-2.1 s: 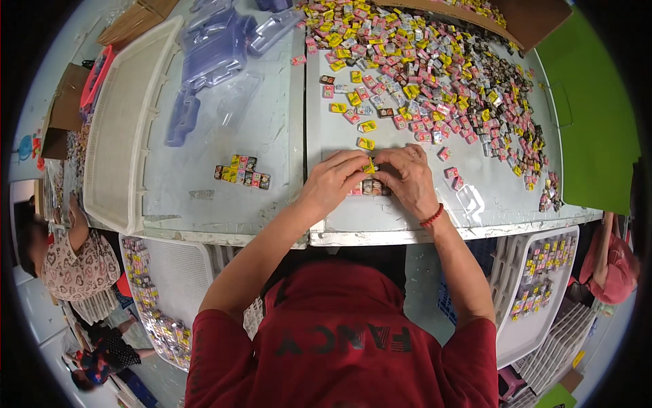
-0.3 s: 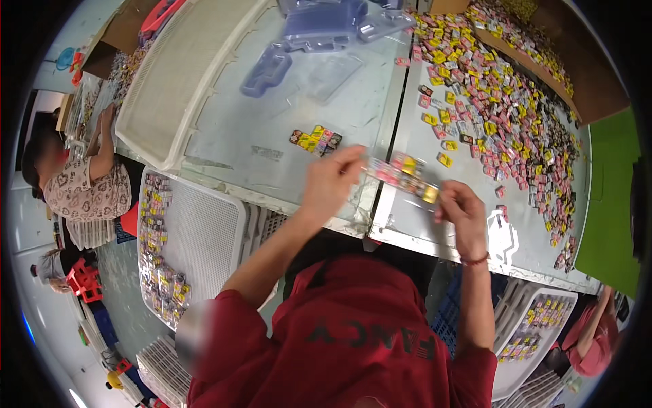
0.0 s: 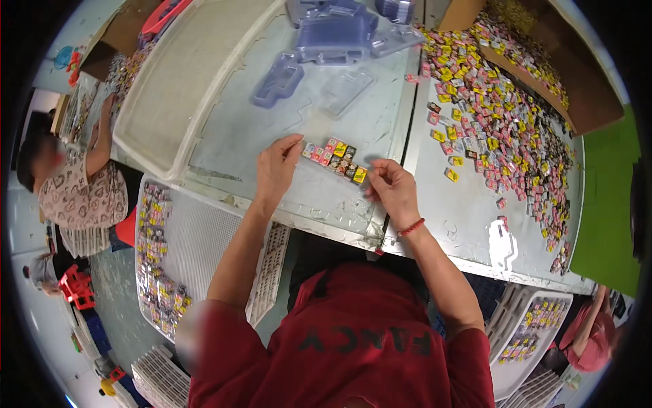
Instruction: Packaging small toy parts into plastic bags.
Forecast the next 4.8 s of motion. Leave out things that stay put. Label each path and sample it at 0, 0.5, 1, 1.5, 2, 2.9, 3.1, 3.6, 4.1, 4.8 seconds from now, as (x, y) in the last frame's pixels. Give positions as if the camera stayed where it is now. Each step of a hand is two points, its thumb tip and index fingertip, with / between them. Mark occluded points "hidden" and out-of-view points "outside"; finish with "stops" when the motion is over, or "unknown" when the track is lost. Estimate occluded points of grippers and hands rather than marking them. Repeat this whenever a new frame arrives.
clear blister tray for toy pieces: (501, 246) (501, 246) (465, 230) (436, 207) (430, 211) stops
small yellow toy piece: (455, 160) (455, 160) (455, 160) (455, 160) (455, 160) (466, 171) (468, 174) (473, 179) (452, 170) (425, 159)
left hand: (295, 146)/(295, 139) (319, 163)/(320, 150) (450, 232)/(452, 214) (425, 183)/(424, 177) (420, 150)/(431, 144) (424, 157)/(433, 148) (431, 156)/(439, 149) (462, 183)/(462, 173) (430, 169)/(430, 155) (419, 169)/(420, 154)
right hand: (368, 173)/(367, 165) (445, 241)/(461, 228) (441, 253)/(459, 239) (446, 224)/(451, 214) (458, 159)/(457, 148) (454, 169)/(454, 156) (463, 183)/(468, 169) (461, 190)/(475, 177) (432, 176)/(440, 150) (458, 164)/(462, 154)

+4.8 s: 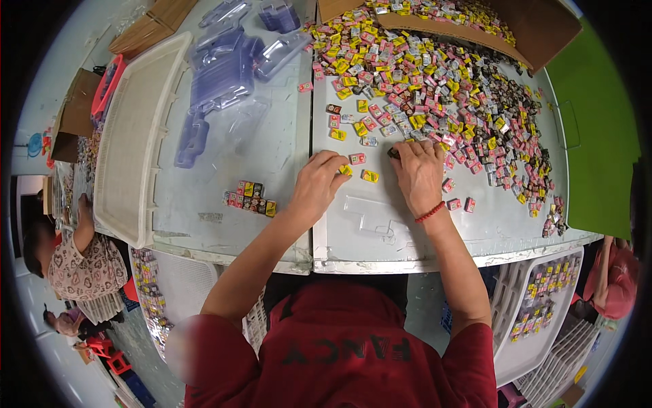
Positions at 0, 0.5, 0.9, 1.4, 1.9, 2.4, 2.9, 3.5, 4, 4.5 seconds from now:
small yellow toy piece: (345, 170) (362, 161) (358, 174) (353, 178) (350, 216) (365, 200) (371, 204) (377, 209) (385, 203) hidden
small dark brown toy piece: (393, 153) (388, 147) (377, 152) (367, 148) (381, 162) (385, 201) (384, 206) (388, 205) (395, 219) (393, 216)
small pink toy piece: (358, 158) (366, 152) (365, 165) (356, 169) (343, 211) (352, 205) (359, 199) hidden hidden hidden
left hand: (349, 179)/(346, 163) (361, 169)/(361, 154) (358, 184)/(360, 167) (352, 186)/(355, 169) (353, 217)/(347, 204) (369, 206)/(359, 195) (363, 204)/(359, 195) (368, 213)/(377, 206) (388, 229)/(393, 209) (392, 221)/(398, 199)
right hand: (397, 159)/(397, 147) (390, 154)/(390, 143) (382, 158)/(381, 147) (374, 153)/(371, 139) (384, 170)/(390, 160) (385, 208)/(394, 201) (384, 212)/(394, 198) (390, 212)/(402, 199) (409, 213)/(409, 205) (412, 213)/(413, 204)

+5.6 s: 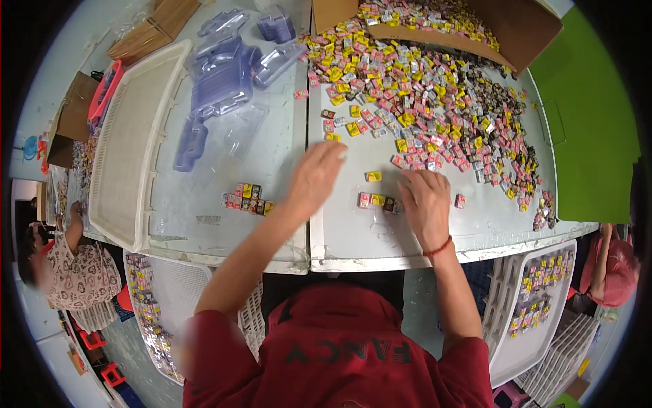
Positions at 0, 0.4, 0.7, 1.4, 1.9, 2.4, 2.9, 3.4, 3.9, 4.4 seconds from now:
small dark brown toy piece: (328, 114) (330, 120) (352, 141) (410, 205) hidden hidden hidden hidden hidden hidden
left hand: (340, 167)/(345, 151) (321, 127)/(329, 118) (329, 123)/(332, 114) (397, 211)/(403, 196) (403, 217)/(409, 201) (365, 204)/(370, 193) (364, 206)/(368, 192) (357, 203)/(362, 192) (374, 229)/(388, 202) (371, 230)/(380, 200)
right hand: (405, 184)/(406, 172) (350, 131)/(345, 123) (366, 122)/(359, 113) (418, 207)/(424, 199) (420, 211)/(423, 204) (384, 207)/(385, 197) (378, 205)/(380, 195) (373, 205)/(376, 204) (452, 195)/(457, 186) (482, 178)/(486, 174)

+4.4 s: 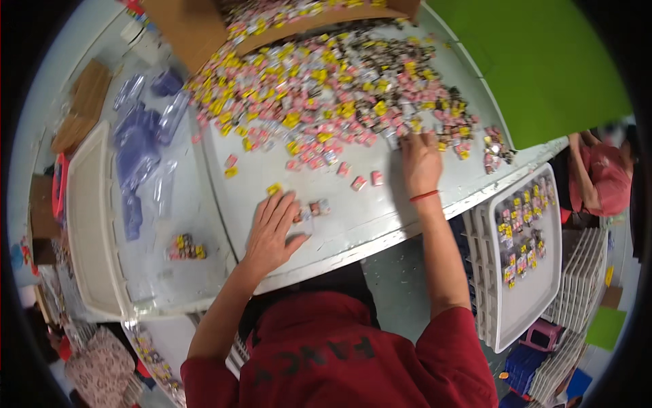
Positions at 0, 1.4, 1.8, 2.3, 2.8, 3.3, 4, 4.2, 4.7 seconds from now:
small pink toy piece: (359, 183) (359, 183) (359, 183) (359, 183) (359, 183) (345, 189) (327, 197) stops
left hand: (302, 234)/(297, 203) (290, 218)/(283, 203) (295, 225)/(292, 202) (300, 228)/(290, 200) (324, 243)/(323, 202) (253, 193)/(245, 169) (317, 227)/(320, 204) stops
right hand: (408, 139)/(412, 133) (328, 214)/(325, 200) (324, 217)/(320, 201) (327, 219)/(324, 202) (354, 207)/(355, 192) (368, 182)/(367, 171) (339, 204)/(334, 194) (338, 207)/(331, 199) (329, 220)/(330, 198)

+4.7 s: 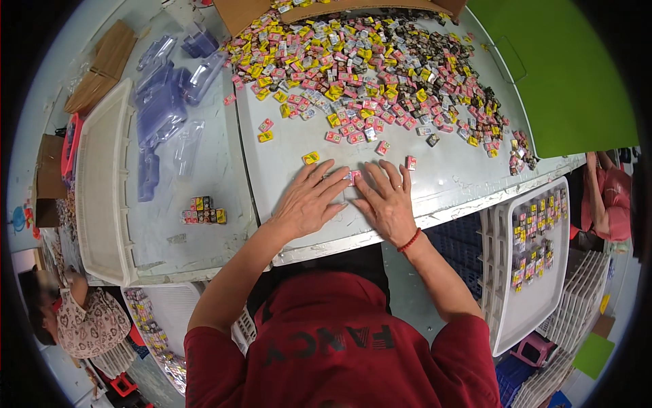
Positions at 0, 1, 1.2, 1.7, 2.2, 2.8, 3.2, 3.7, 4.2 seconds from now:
left hand: (339, 207)/(346, 182) (367, 148)/(380, 139) (369, 147)/(379, 138) (380, 153)/(383, 142) (327, 202)/(324, 190) (324, 207)/(325, 196) (322, 209)/(325, 197) (322, 212)/(324, 198) (329, 213)/(330, 196)
right hand: (356, 200)/(360, 178) (426, 144)/(433, 134) (419, 137)/(428, 128) (418, 133)/(424, 124) (375, 191)/(371, 177) (350, 205)/(340, 193) (355, 208)/(341, 195) (355, 211)/(333, 195) (349, 202)/(346, 189)

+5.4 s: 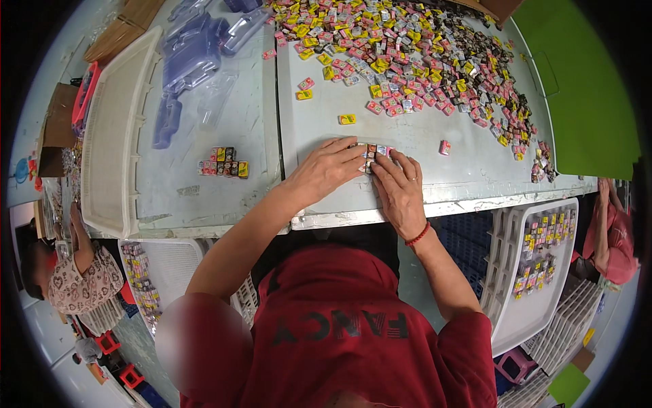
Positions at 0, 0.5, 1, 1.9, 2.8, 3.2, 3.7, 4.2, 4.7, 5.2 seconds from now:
clear blister tray for toy pieces: (367, 157) (367, 157) (367, 157) (367, 157) (354, 164) (299, 156) (232, 163) stops
stack of bluish blister trays: (167, 122) (167, 122) (167, 122) (167, 122) (167, 122) (167, 122) (167, 122) (171, 115) (163, 99) (245, 68)
small yellow toy piece: (344, 146) (344, 146) (344, 146) (344, 146) (353, 182) (309, 171) (247, 164) stops
small pink toy piece: hidden hidden hidden hidden (354, 192) (315, 180) (253, 167) stops
small pink toy piece: (389, 151) (389, 151) (389, 151) (389, 151) (345, 136) (272, 135) (210, 165) stops
left hand: (357, 174)/(361, 161) (353, 172)/(363, 158) (349, 186)/(359, 163) (354, 200)/(354, 152) (343, 161)/(346, 165) (287, 164)/(296, 165) (229, 173)/(240, 177) (189, 125)/(161, 118) (183, 108)/(161, 100) (234, 96)/(215, 67)
right hand: (379, 180)/(375, 164) (378, 180)/(375, 165) (377, 182)/(373, 164) (364, 199)/(381, 157) (385, 151)/(386, 134) (319, 133)/(318, 130) (240, 135)/(242, 127) (294, 139)/(294, 132) (296, 146)/(293, 140) (296, 144)/(294, 138)

